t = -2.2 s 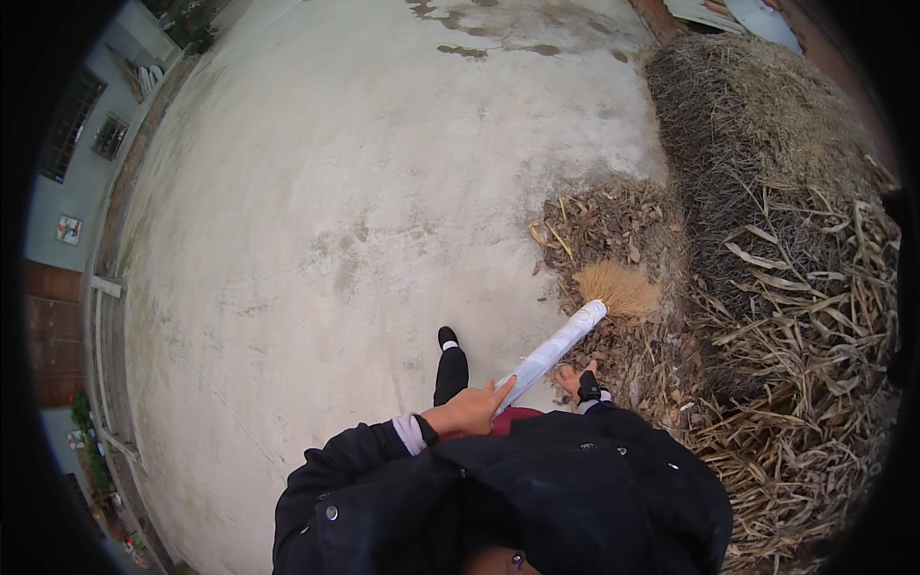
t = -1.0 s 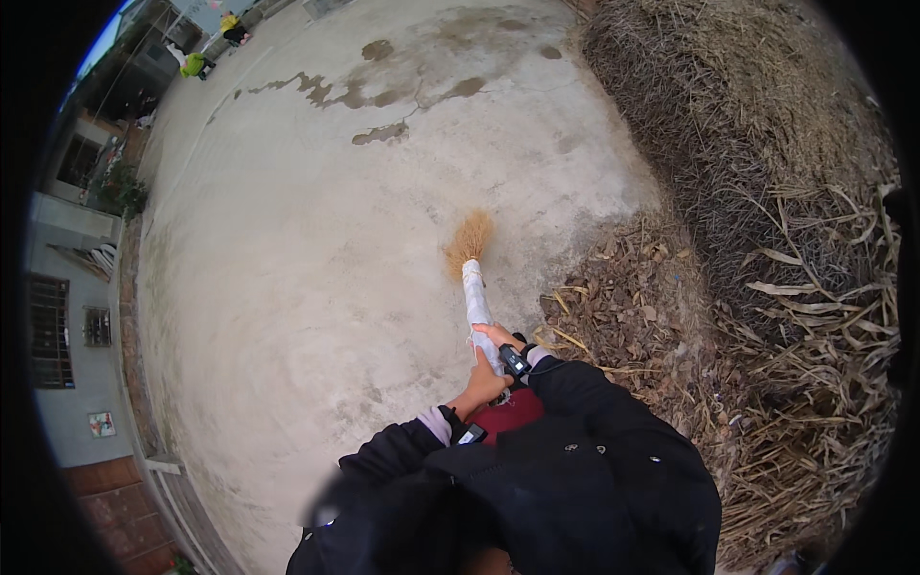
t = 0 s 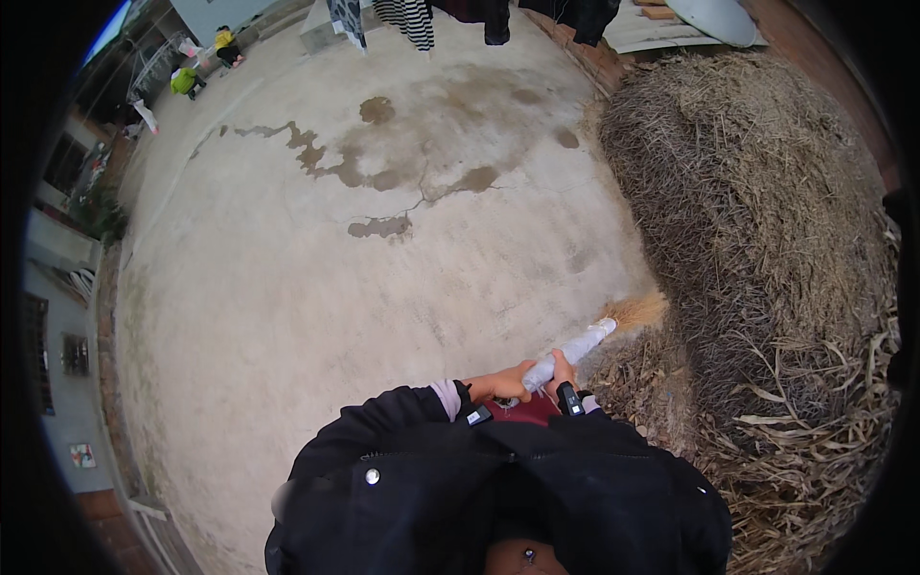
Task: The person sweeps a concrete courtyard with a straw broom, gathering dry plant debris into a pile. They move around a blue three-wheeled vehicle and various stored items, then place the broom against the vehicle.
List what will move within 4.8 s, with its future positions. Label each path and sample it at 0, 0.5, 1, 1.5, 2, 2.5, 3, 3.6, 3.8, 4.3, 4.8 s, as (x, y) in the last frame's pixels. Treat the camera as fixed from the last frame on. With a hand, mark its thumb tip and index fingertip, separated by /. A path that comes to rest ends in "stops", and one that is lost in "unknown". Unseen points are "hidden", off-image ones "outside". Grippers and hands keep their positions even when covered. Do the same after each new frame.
straw broom with white-wrapped handle: (585, 344) (487, 171) (536, 160) (531, 79) (554, 79) (563, 98) (546, 56) (563, 117) (587, 161) (561, 132) (630, 246)
left hand: (530, 400)/(542, 365) (495, 228)/(472, 200) (480, 150)/(498, 150) (521, 99)/(513, 86) (546, 92)/(539, 81) (536, 95)/(537, 90) (545, 79)/(538, 67) (542, 114)/(546, 109) (548, 120)/(563, 126) (524, 140)/(529, 128) (610, 242)/(612, 234)
right hand: (553, 348)/(553, 353) (473, 202)/(484, 208) (495, 178)/(498, 182) (513, 97)/(513, 103) (536, 94)/(540, 106) (538, 103)/(537, 122) (543, 76)/(538, 79) (540, 134)/(538, 144) (556, 182)/(554, 188) (537, 146)/(537, 161) (605, 260)/(597, 269)

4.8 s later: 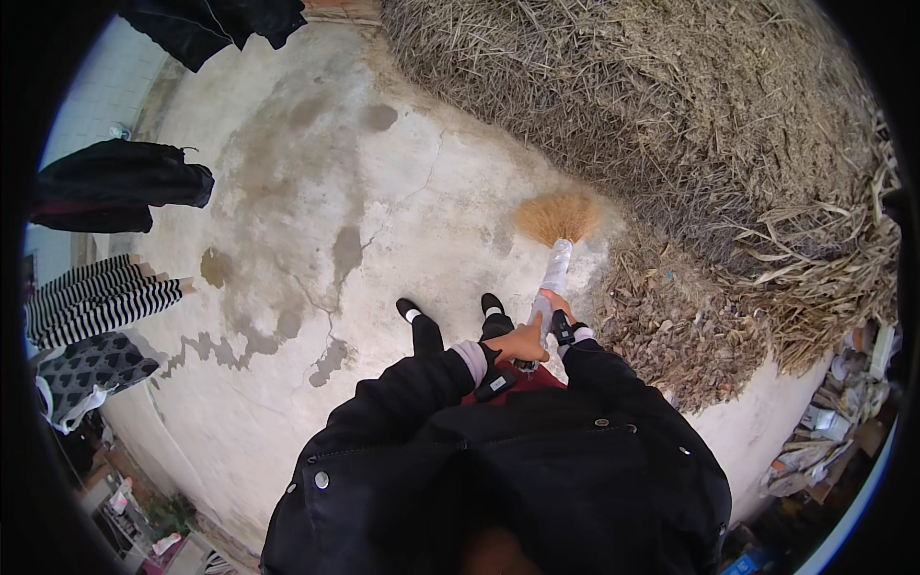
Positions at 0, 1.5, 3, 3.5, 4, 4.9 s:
straw broom with white-wrapped handle: (555, 273) (369, 388) (387, 523) outside outside outside
left hand: (539, 358)/(531, 312) (378, 484)/(365, 449) (428, 551)/(420, 539) outside outside outside
right hand: (536, 289)/(535, 296) (371, 366)/(380, 361) (404, 499)/(405, 487) (490, 558)/(476, 545) outside outside

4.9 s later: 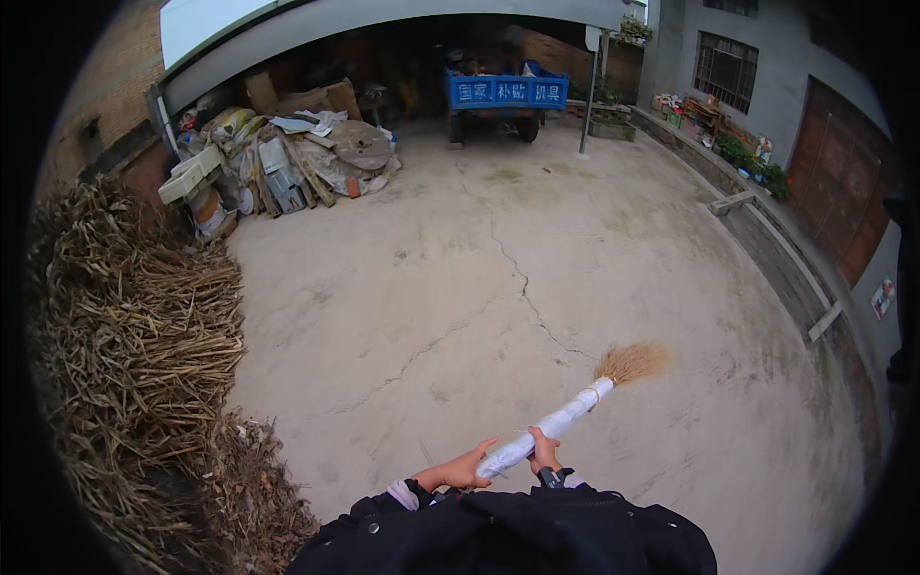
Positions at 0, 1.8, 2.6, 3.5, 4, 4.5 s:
straw broom with white-wrapped handle: (571, 413) (533, 153) (520, 85) (509, 52) (525, 62) hidden
left hand: (489, 482)/(497, 436) (495, 164)/(501, 161) (503, 110)/(502, 106) (508, 64)/(503, 61) (563, 86)/(567, 90) (591, 105)/(595, 111)
right hand: (532, 427)/(545, 433) (519, 169)/(527, 178) (512, 104)/(516, 106) (550, 124)/(550, 124) (577, 109)/(577, 111) (605, 118)/(604, 118)

